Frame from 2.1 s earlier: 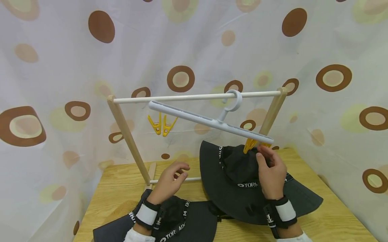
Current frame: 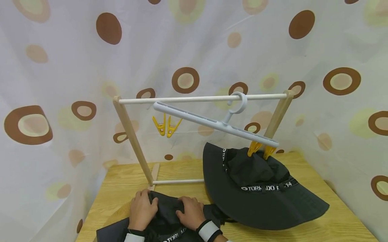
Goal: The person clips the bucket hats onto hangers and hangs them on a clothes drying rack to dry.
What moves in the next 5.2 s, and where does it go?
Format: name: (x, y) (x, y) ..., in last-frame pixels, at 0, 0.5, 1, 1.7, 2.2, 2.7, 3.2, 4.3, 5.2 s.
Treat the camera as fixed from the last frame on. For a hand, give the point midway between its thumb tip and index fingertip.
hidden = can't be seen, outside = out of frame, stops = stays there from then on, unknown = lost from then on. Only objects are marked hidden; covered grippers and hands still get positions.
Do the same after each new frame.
black bucket hat with lettered band: (167, 220) (166, 220) (169, 219) (165, 221) (157, 224) (169, 219) (178, 216) (182, 219) (171, 218)
left hand: (159, 192) (161, 188) (164, 186) (155, 186) (143, 193) (158, 184) (169, 184) (175, 188) (163, 191)
right hand: (182, 202) (185, 198) (188, 193) (185, 200) (186, 202) (196, 193) (201, 187) (205, 187) (180, 136)

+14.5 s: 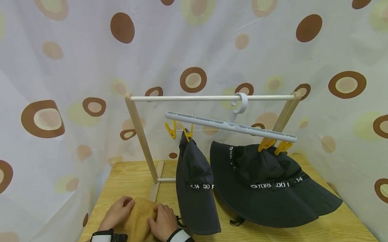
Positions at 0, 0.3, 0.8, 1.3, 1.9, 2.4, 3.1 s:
tan knit bucket hat: (139, 220) (140, 221) (139, 219) (137, 220) (136, 222) (130, 228) hidden
left hand: (141, 196) (141, 196) (141, 195) (136, 200) (129, 204) (121, 206) unknown
right hand: (156, 210) (157, 209) (157, 206) (154, 201) (157, 205) (152, 212) unknown

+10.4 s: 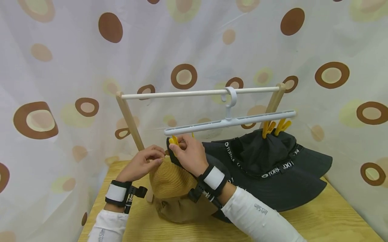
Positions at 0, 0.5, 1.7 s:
left hand: (170, 159) (177, 154) (177, 149)

